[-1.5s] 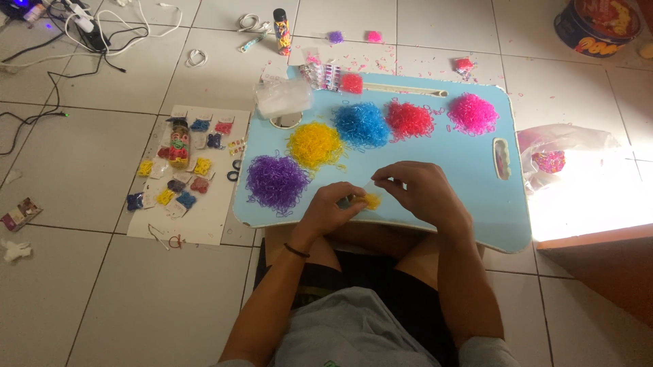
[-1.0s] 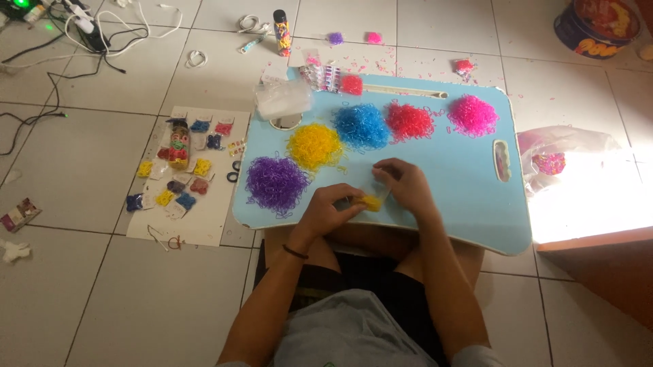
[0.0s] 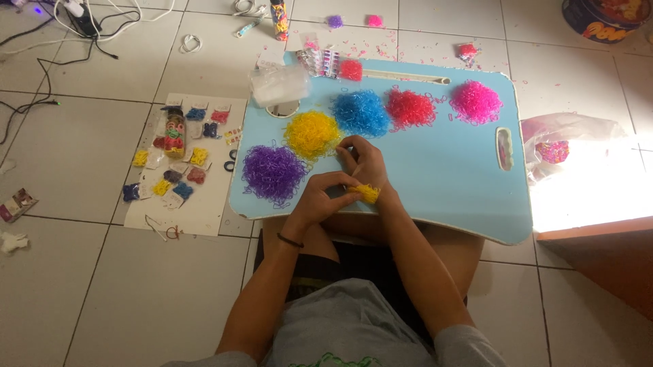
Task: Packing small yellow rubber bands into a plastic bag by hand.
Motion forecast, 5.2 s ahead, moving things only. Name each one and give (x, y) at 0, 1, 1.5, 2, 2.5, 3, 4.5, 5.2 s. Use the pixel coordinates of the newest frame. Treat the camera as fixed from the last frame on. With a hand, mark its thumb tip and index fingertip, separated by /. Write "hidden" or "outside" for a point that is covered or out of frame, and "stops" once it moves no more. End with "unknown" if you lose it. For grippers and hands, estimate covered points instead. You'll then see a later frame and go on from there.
right hand: (340, 149)/(338, 146) (338, 153)/(343, 151) (339, 151)/(344, 151) (345, 149)/(344, 145) (342, 151)/(342, 147) (343, 149)/(342, 149) (388, 181)/(383, 181) (362, 198)/(364, 194)

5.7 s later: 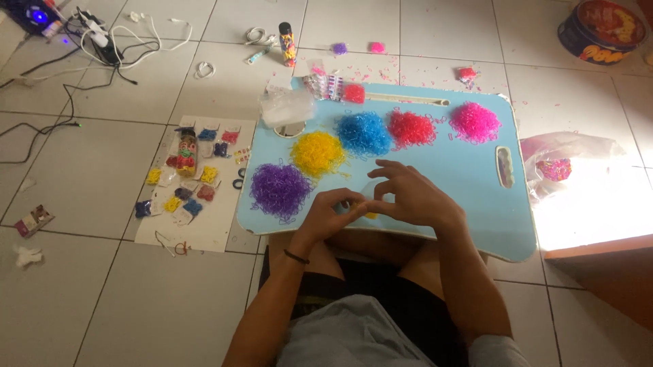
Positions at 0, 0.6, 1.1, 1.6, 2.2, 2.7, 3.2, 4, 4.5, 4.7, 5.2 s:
small clear plastic bag of yellow rubber bands: (365, 209) (359, 203) (362, 193) (362, 190) (362, 189) (363, 183) (363, 182) (363, 181) (365, 183) (367, 188) (371, 190)
left hand: (366, 210)/(364, 203) (366, 209)/(363, 199) (361, 200)/(356, 190) (358, 194)/(354, 190) (357, 191)/(354, 185) (356, 188)/(351, 182) (359, 187)/(352, 183) (359, 186)/(354, 181) (357, 187)/(355, 178) (358, 186)/(359, 177) (360, 190)/(362, 178)
right hand: (364, 208)/(374, 207) (360, 208)/(370, 205) (364, 203)/(369, 179) (369, 195)/(367, 190) (371, 191)/(372, 187) (369, 190)/(372, 183) (366, 192)/(369, 181) (369, 191)/(369, 184) (369, 195)/(368, 182) (366, 201)/(360, 174) (365, 203)/(356, 175)

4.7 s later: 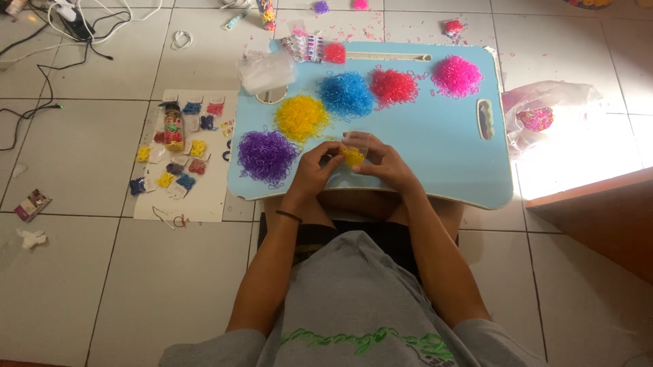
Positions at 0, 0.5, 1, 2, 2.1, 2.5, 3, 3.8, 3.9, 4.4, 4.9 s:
small clear plastic bag of yellow rubber bands: (352, 156) (356, 158) (364, 154) stops
left hand: (343, 155)/(344, 146) (345, 159)/(347, 147) (337, 147)/(334, 137) (300, 114)/(299, 113) (306, 113)/(304, 114) (309, 122)/(310, 119) (344, 119)/(345, 112) (366, 141)/(369, 135) (366, 143)/(369, 135) (363, 142)/(365, 135) (366, 138)/(368, 131)
right hand: (352, 169)/(345, 143) (351, 171)/(341, 144) (352, 169)/(361, 140) (352, 166)/(361, 139) (352, 166)/(361, 139) (353, 165)/(361, 137) (352, 164)/(361, 138) (351, 168)/(362, 148) stops

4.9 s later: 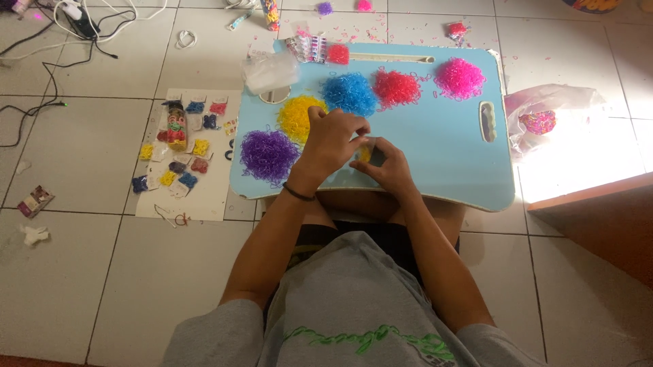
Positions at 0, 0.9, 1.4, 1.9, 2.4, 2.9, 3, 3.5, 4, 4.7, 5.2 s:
left hand: (367, 138)/(370, 131) (301, 144)/(298, 138) (308, 128)/(305, 126) (366, 135)/(363, 132) (370, 145)/(372, 141) (370, 137)/(370, 135) (372, 138)/(373, 134) (372, 143)/(371, 141) (376, 147)/(377, 145) (335, 118)/(337, 108) (320, 138)/(320, 135)

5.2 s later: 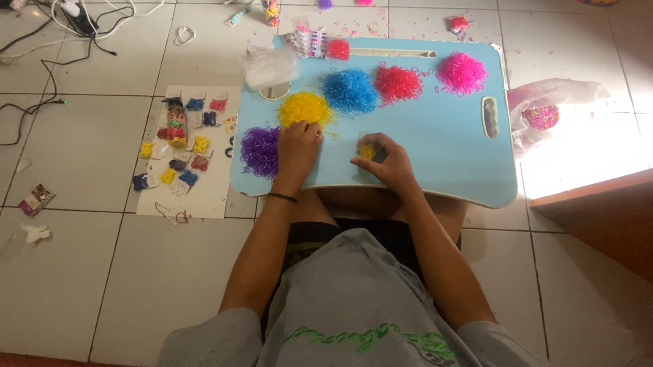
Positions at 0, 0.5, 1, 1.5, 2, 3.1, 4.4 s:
left hand: (320, 136)/(319, 133) (331, 137)/(330, 137) (324, 132)/(323, 132) (322, 124)/(321, 127) (351, 122)/(347, 120) (377, 134)/(375, 132) (378, 137)/(375, 133)

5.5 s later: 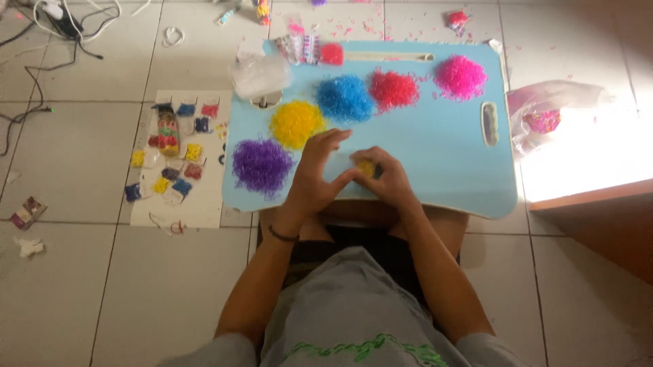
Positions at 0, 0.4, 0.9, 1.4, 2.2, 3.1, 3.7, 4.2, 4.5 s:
small clear plastic bag of yellow rubber bands: (365, 167) (359, 163) (354, 149) (353, 151) (355, 153) (360, 153) (348, 165) stops
left hand: (361, 171)/(353, 135) (353, 164)/(353, 157) (357, 154)/(349, 139) (347, 146)/(343, 145) (357, 155)/(354, 152) (356, 154)/(356, 151) (362, 168)/(357, 159) (363, 172)/(359, 158) (364, 175)/(361, 159)
right hand: (348, 176)/(355, 160) (349, 179)/(352, 156) (353, 166)/(352, 153) (356, 162)/(355, 155) (362, 155)/(363, 144) (372, 150)/(370, 149) (367, 160)/(371, 148) (362, 165)/(361, 165) (363, 168)/(363, 170)

